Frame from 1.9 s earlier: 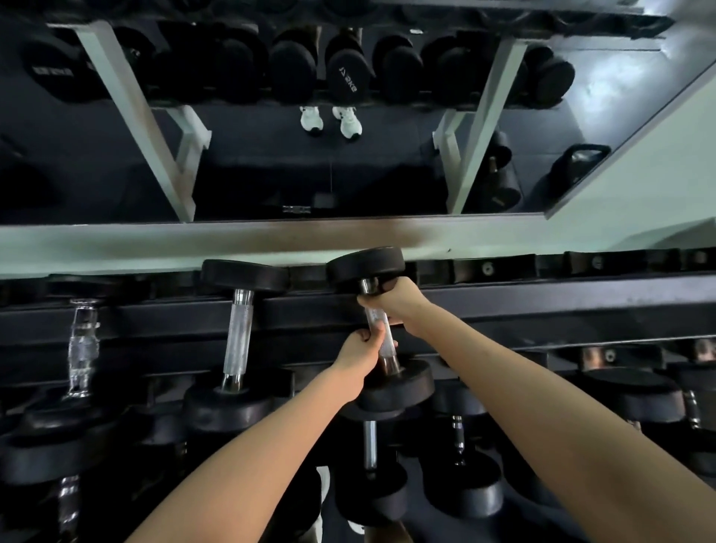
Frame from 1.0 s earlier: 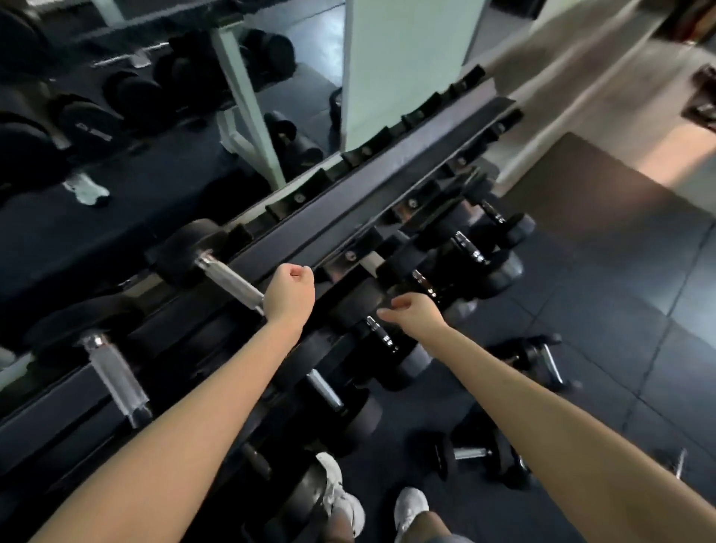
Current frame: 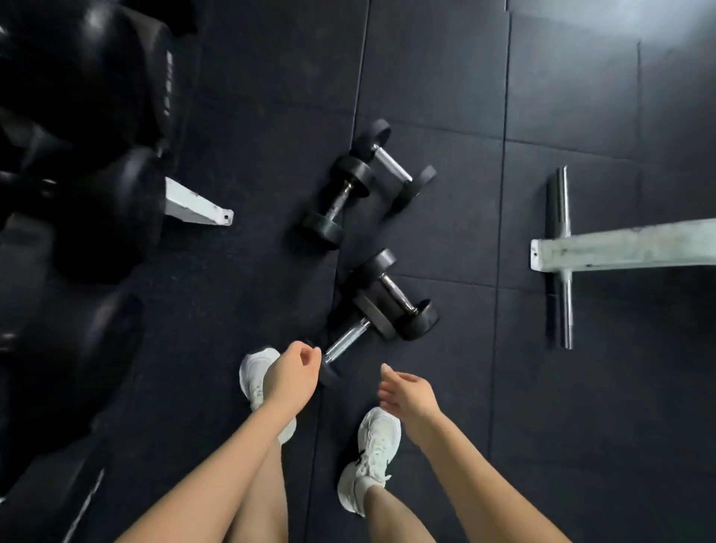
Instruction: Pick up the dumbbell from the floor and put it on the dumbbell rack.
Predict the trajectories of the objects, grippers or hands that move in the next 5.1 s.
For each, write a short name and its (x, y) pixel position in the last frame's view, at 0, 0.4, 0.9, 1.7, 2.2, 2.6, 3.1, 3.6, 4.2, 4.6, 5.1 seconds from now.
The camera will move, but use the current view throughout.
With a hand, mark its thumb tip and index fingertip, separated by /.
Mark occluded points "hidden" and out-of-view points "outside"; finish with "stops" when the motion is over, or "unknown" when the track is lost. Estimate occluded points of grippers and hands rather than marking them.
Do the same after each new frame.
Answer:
wide black dumbbell with chrome handle: (347, 339) (347, 339) (345, 341) (283, 394) hidden hidden hidden hidden hidden hidden hidden
left hand: (316, 346)/(314, 357) (346, 333)/(329, 326) (350, 341)/(338, 352) (304, 396)/(294, 413) unknown
right hand: (378, 369)/(387, 378) (360, 327)/(363, 338) (351, 322)/(352, 322) (267, 347)/(264, 329) unknown

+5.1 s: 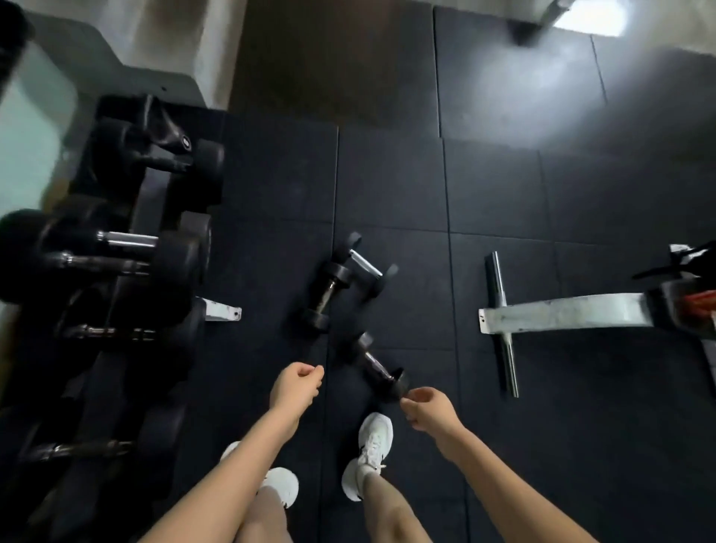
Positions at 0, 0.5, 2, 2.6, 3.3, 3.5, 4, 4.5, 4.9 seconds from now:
black dumbbell with dark worn handle: (377, 365) (377, 365) (370, 378) (85, 362) outside outside outside outside outside
left hand: (321, 367)/(323, 376) (369, 366)/(366, 373) (375, 354)/(372, 351) (63, 310)/(54, 312) outside outside outside outside outside
right hand: (400, 406)/(406, 401) (387, 370)/(395, 365) (363, 389)/(369, 398) (72, 392)/(94, 392) outside outside outside outside (204, 228)/(207, 231)

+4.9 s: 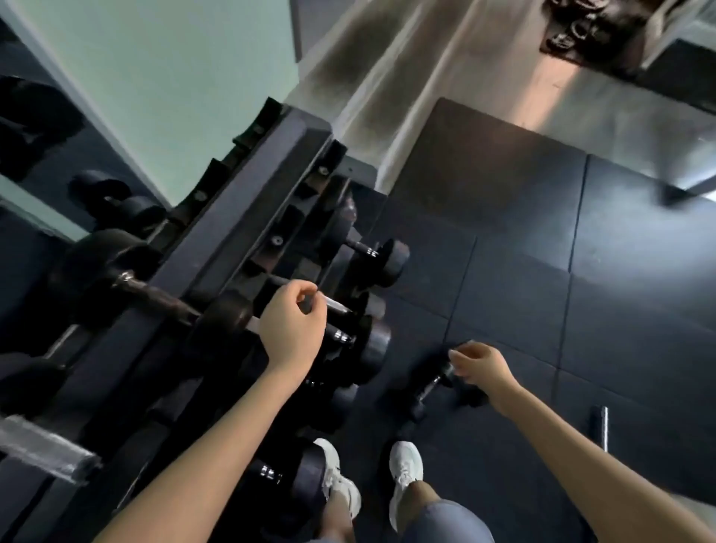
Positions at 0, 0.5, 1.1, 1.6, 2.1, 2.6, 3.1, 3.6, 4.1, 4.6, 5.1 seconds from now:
black dumbbell with dark worn handle: (428, 389) (428, 389) (428, 389) (428, 391) (451, 394) (517, 341) (397, 242) (287, 179) (242, 191) stops
left hand: (317, 291)/(315, 287) (469, 388)/(463, 394) (435, 387)/(425, 380) (429, 395)/(422, 397) (454, 398)/(445, 404) (524, 344)/(512, 361) (403, 248)/(389, 253) (298, 183)/(295, 194) (250, 188)/(243, 199) (250, 200)/(240, 211) (319, 199)/(312, 192)
right hand: (448, 356)/(451, 361) (516, 422)/(512, 429) (443, 387)/(446, 394) (429, 379)/(428, 379) (449, 380)/(448, 382) (498, 314)/(498, 315) (377, 221)/(377, 212) (263, 175)/(261, 167) (220, 190)/(216, 182) (223, 195)/(226, 196) (402, 239)/(408, 241)

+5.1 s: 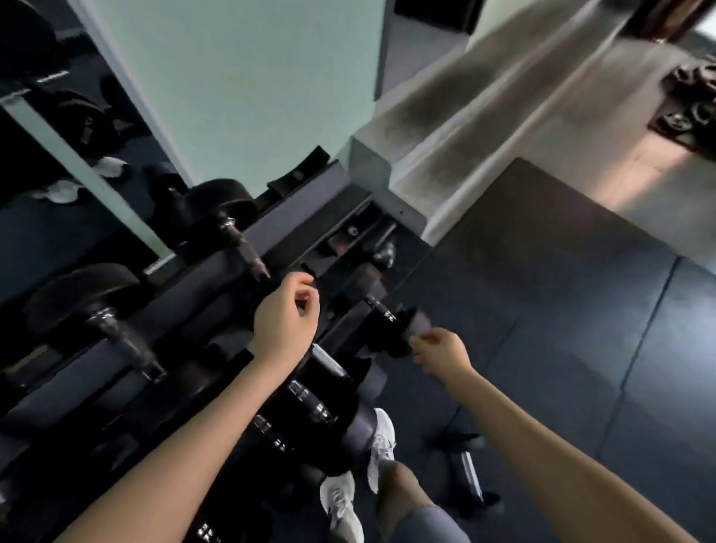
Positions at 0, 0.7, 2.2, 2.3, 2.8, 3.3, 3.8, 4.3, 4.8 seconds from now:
wide black dumbbell with chrome handle: (471, 475) (471, 475) (479, 485) (488, 488) (574, 523) (482, 389) (359, 247) (334, 194) (333, 197)
left hand: (314, 289)/(310, 278) (511, 487)/(503, 494) (488, 471)/(485, 463) (496, 476)/(496, 470) (594, 498)/(590, 493) (493, 360)/(487, 360) (357, 214)/(347, 218) (330, 165)/(322, 166) (330, 167)/(323, 171)
right hand: (408, 342)/(413, 348) (568, 532)/(566, 540) (470, 491)/(480, 500) (478, 496)/(485, 506) (570, 535)/outside (473, 404)/(477, 414) (353, 254)/(375, 255) (330, 197)/(336, 200) (329, 198)/(336, 208)

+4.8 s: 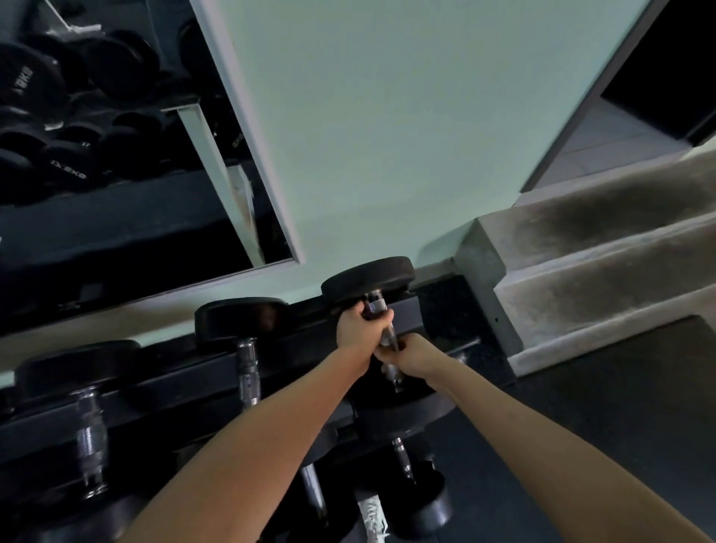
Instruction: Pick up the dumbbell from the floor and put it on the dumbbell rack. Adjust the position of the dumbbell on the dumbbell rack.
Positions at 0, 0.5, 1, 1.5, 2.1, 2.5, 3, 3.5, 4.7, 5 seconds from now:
left hand: (393, 315)/(385, 311) (347, 352)/(351, 346) (209, 352)/(204, 293) (204, 355)/(205, 312) (79, 344)/(87, 307) outside outside outside outside outside
right hand: (374, 349)/(378, 360) (397, 362)/(402, 362) (250, 433)/(275, 444) (266, 435)/(284, 433) (275, 455)/(311, 462) outside outside outside outside outside

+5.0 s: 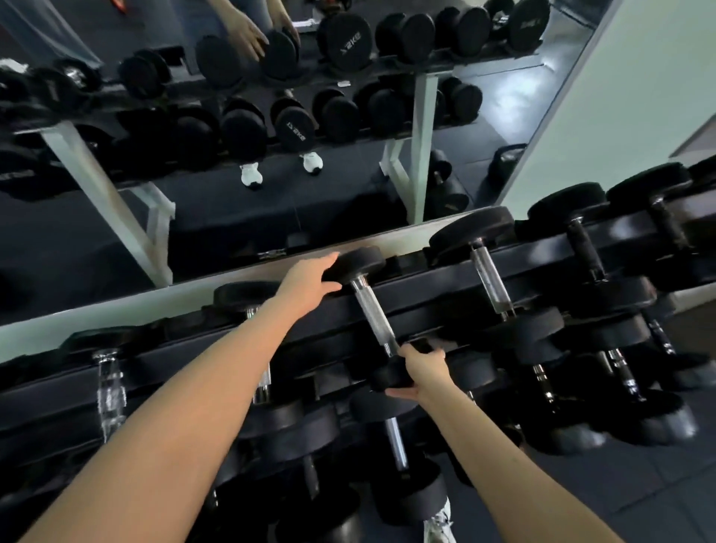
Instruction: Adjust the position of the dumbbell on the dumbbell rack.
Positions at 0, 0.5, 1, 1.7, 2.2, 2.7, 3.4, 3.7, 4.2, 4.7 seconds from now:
black dumbbell with chrome handle: (258, 360) (258, 360) (258, 360) (255, 351) (253, 353) (250, 353) stops
left hand: (339, 288)/(334, 251) (348, 281)/(349, 247) (256, 273)/(254, 261) (236, 307)/(234, 281) (231, 310)/(225, 281) (231, 306)/(231, 287) (214, 299)/(212, 275) (149, 323)/(154, 298) outside outside
right hand: (396, 351)/(423, 350) (394, 354)/(413, 360) (375, 350)/(391, 346) (257, 404)/(273, 405) (259, 404)/(285, 401) (257, 403)/(284, 395) (260, 395)/(287, 391) (250, 394)/(271, 415) (149, 415)/(182, 405) outside

